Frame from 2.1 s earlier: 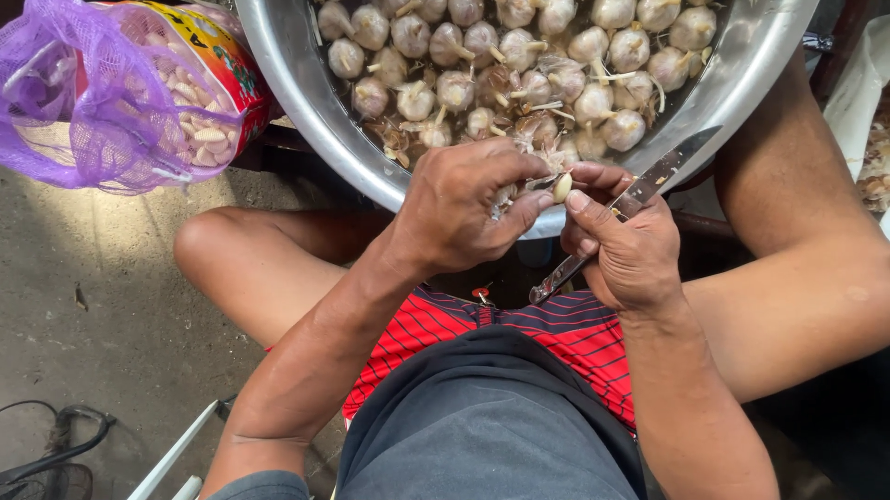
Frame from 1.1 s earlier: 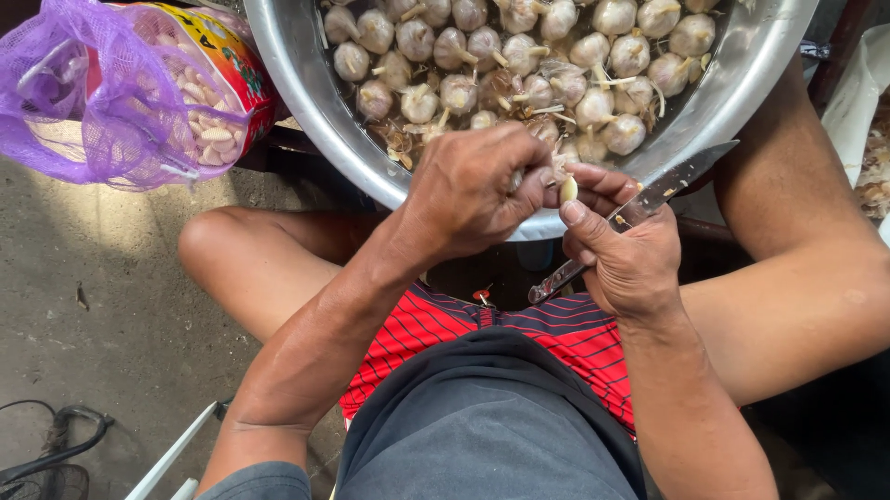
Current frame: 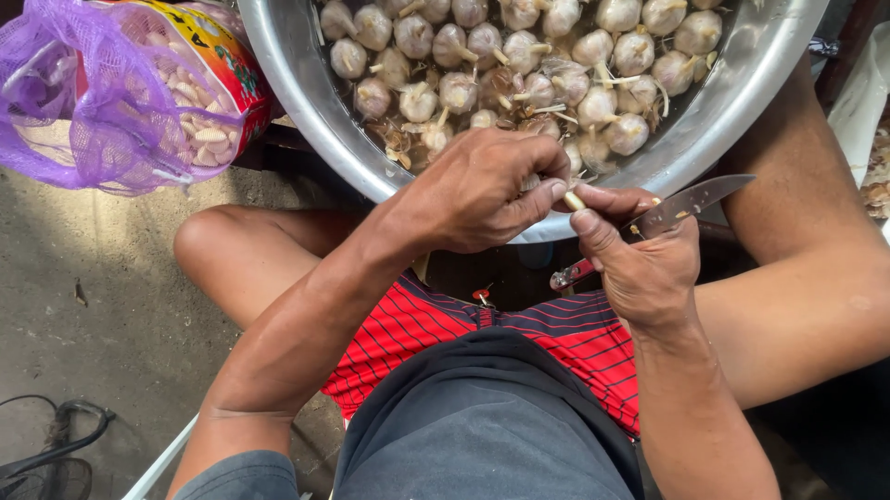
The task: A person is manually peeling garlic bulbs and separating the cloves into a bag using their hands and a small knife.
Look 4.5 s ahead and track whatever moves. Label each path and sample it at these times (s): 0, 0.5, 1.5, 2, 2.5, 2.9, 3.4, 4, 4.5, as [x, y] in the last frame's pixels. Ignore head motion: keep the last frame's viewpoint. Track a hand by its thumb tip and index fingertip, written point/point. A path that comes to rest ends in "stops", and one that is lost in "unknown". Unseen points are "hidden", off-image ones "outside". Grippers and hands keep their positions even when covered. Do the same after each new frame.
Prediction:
small steel knife: [651, 224] [645, 226] [228, 33] [503, 45] [550, 204] [558, 201] [555, 205] [568, 216] [578, 226]
small garlic clove: [573, 201] [574, 199] [201, 104] hidden hidden hidden hidden hidden hidden
plump garlic clove: hidden hidden hidden [452, 157] [509, 169] [519, 174] [523, 184] [548, 165] [537, 172]
left hand: [562, 189]/[556, 182] [559, 181]/[562, 197] [469, 151]/[455, 157] [464, 167]/[452, 129] [513, 176]/[513, 153] [517, 176]/[521, 164] [522, 192]/[523, 181] [549, 180]/[528, 155] [532, 154]/[550, 170]
right hand: [578, 213]/[585, 192] [572, 206]/[581, 186] [207, 100]/[213, 101] [439, 69]/[442, 54] [556, 211]/[552, 161] [551, 212]/[545, 162] [547, 216]/[540, 173] [580, 183]/[576, 178] [596, 188]/[590, 183]

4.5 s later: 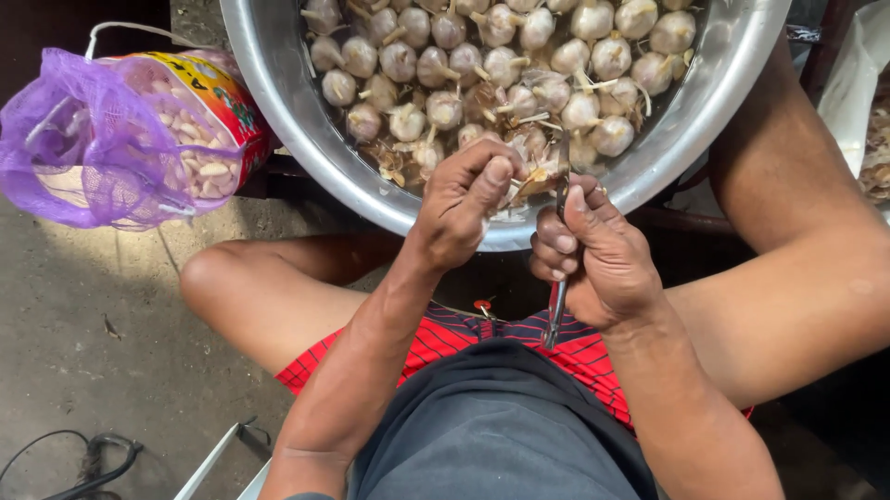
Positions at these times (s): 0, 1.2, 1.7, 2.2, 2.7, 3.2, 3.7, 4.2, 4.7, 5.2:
small steel knife: [560, 229] [591, 223] [605, 207] [591, 217] [606, 210] [633, 210] [611, 210] [581, 211] [160, 108] [559, 200]
plump garlic clove: [512, 181] [538, 173] [554, 176] [544, 185] [545, 193] [550, 189] [539, 190] [527, 182] [69, 133] hidden
left hand: [504, 164]/[526, 178] [540, 161]/[523, 158] [483, 145]/[507, 140] [527, 162]/[537, 175] [522, 177]/[524, 187] [512, 184]/[489, 183] [530, 161]/[532, 180] [513, 202]/[499, 176] [452, 156]/[449, 146] [473, 176]/[480, 160]
right hand: [575, 192]/[567, 187] [545, 189]/[558, 168] [574, 179]/[565, 170] [565, 187]/[553, 178] [559, 193]/[560, 177] [554, 200]/[573, 197] [551, 196]/[563, 178] [542, 187]/[551, 175] [57, 123]/[86, 102] [510, 180]/[519, 155]

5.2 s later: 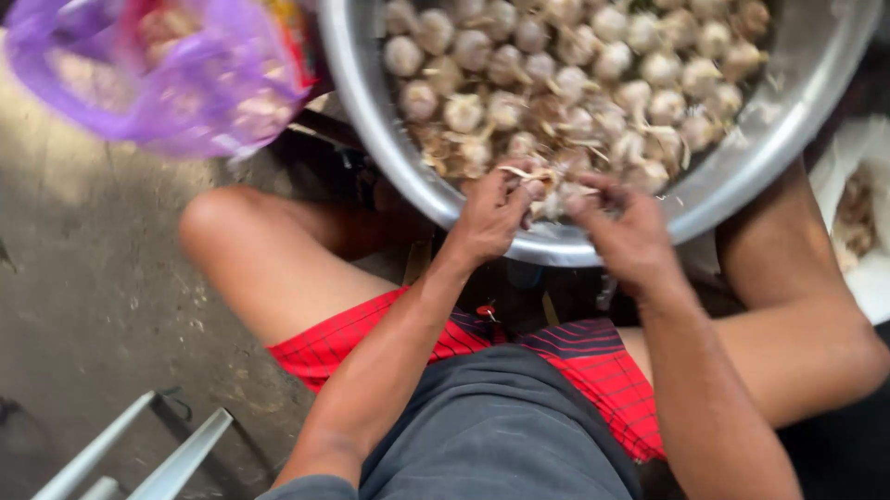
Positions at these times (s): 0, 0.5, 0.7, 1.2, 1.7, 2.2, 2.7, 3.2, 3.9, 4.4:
small steel knife: [615, 229] [643, 245] [636, 253] [645, 248] [647, 252] [633, 246] [664, 254] [658, 264] [650, 257] [643, 285]
slender garlic clove: [540, 181] [596, 214] [610, 217] [605, 218] [618, 209] [626, 216] [652, 224] [643, 236] [642, 231] [643, 239]
left hand: [535, 187]/[540, 172] [560, 171]/[566, 171] [630, 227]/[624, 199] [594, 216]/[602, 216] [640, 205]/[642, 182] [633, 217]/[636, 187] [658, 224]/[657, 204] [664, 242]/[641, 235] [662, 233]/[643, 216] [673, 261]/[649, 250]
right hand: [574, 200]/[582, 177] [609, 218]/[603, 209] [600, 222]/[596, 211] [612, 225]/[608, 212] [606, 223]/[619, 221] [630, 255]/[639, 206] [660, 258]/[664, 212] [654, 271]/[654, 235] [649, 266]/[651, 235] [640, 280]/[639, 253]

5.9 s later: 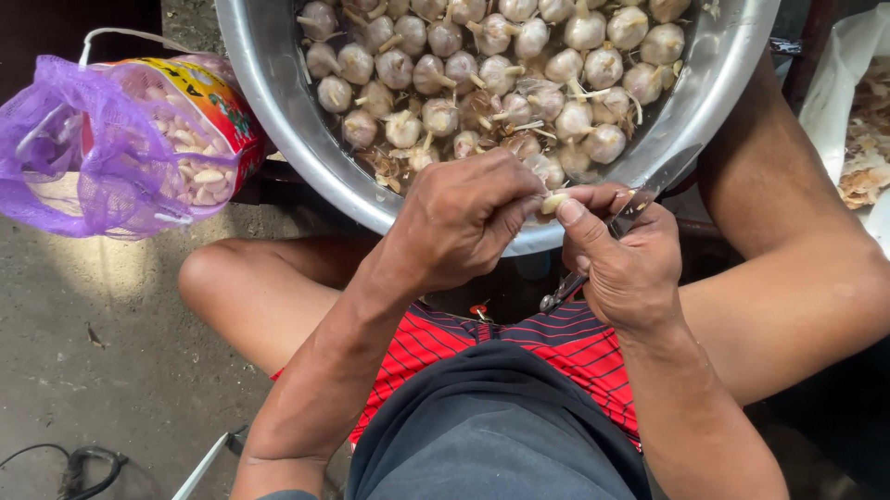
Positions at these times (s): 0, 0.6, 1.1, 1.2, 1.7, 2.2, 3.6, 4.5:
small steel knife: [622, 222] [624, 222] [611, 226] [610, 227] [631, 219] [627, 228] hidden [580, 202]
slender garlic clove: [552, 204] [560, 198] [561, 202] [558, 204] [556, 200] [555, 199] [70, 157] hidden
left hand: [540, 195]/[544, 200] [560, 189]/[550, 200] [543, 183]/[536, 198] [544, 183]/[534, 193] [554, 199]/[547, 189] [539, 188]/[534, 201] [463, 159]/[453, 141] [520, 193]/[515, 171]
right hand: [563, 205]/[563, 200] [569, 200]/[568, 184] [559, 211]/[561, 196] [558, 214]/[561, 197] [564, 205]/[570, 191] [554, 220]/[567, 196] [69, 146]/[87, 144] [524, 189]/[529, 171]

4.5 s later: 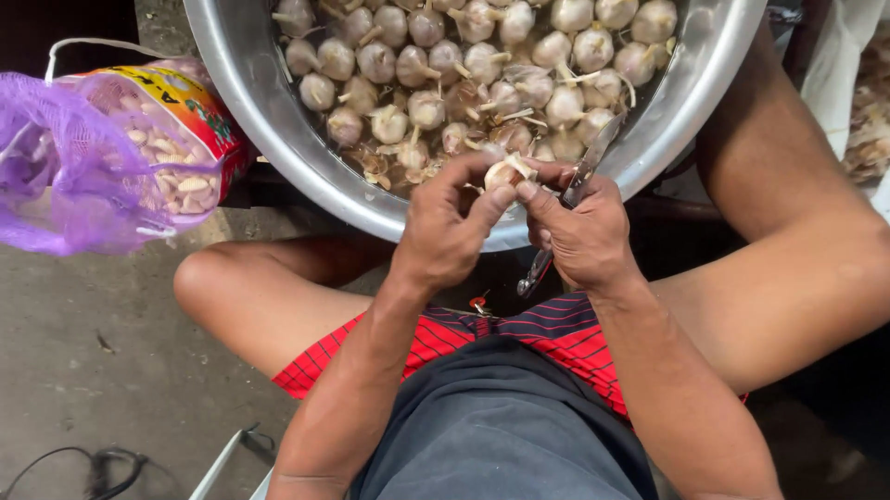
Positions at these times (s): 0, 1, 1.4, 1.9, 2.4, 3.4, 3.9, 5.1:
small steel knife: [573, 194] [535, 225] [538, 230] [570, 254] [562, 241] [564, 226] [581, 234] [603, 229]
large garlic clove: [503, 178] [508, 185] [520, 190] [522, 204] [525, 211] [512, 224] [536, 211] [549, 212]
left hand: [508, 190]/[503, 167] [509, 185]/[502, 168] [529, 210]/[521, 184] [522, 210]/[523, 179] [534, 230]/[530, 188] [512, 235]/[502, 225] [512, 205]/[524, 178] [507, 165]/[531, 176]
right hand: [514, 184]/[519, 165] [539, 213]/[525, 179] [541, 216]/[533, 207] [555, 190]/[558, 201] [548, 198]/[556, 204] [517, 212]/[534, 217] [544, 218]/[553, 204] [569, 205]/[558, 214]

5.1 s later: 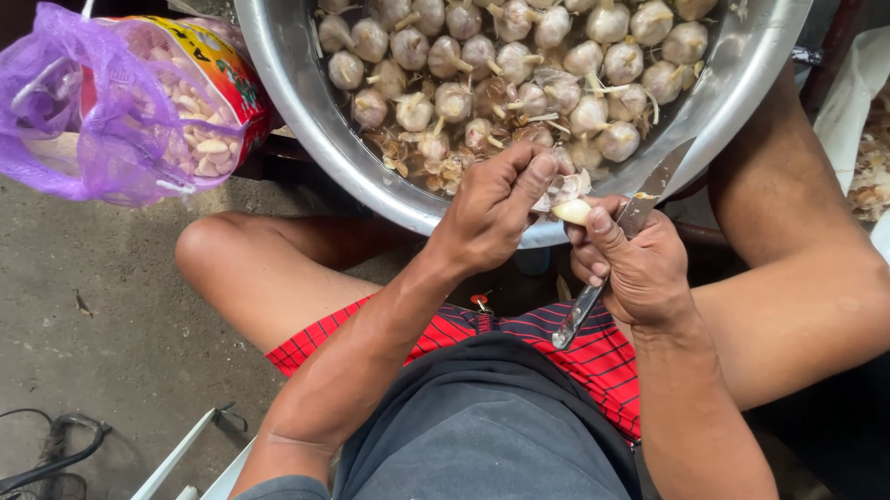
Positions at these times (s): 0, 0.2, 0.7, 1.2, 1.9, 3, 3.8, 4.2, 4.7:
small steel knife: [623, 233] [623, 235] [627, 235] [618, 228] [469, 177] [600, 212] [601, 224] [587, 240] [595, 237]
large garlic clove: [572, 211] [580, 211] [573, 219] [578, 200] [395, 141] hidden hidden hidden hidden
garlic clove with papery skin: hidden hidden hidden hidden hidden [553, 182] [560, 192] [550, 212] [575, 199]
left hand: [545, 157]/[565, 171] [575, 209]/[578, 203] [567, 176]/[564, 197] [565, 195]/[570, 195] [471, 198]/[473, 172] [541, 195]/[555, 200] [550, 195]/[547, 194] [552, 172]/[539, 173] [561, 216]/[562, 217]
right hand: [592, 207]/[580, 215] [598, 206]/[582, 217] [588, 218]/[579, 211] [599, 204]/[591, 182] [401, 154]/[392, 119] [561, 184]/[556, 187] [565, 196]/[572, 201] [562, 208]/[556, 201] [577, 199]/[569, 203]

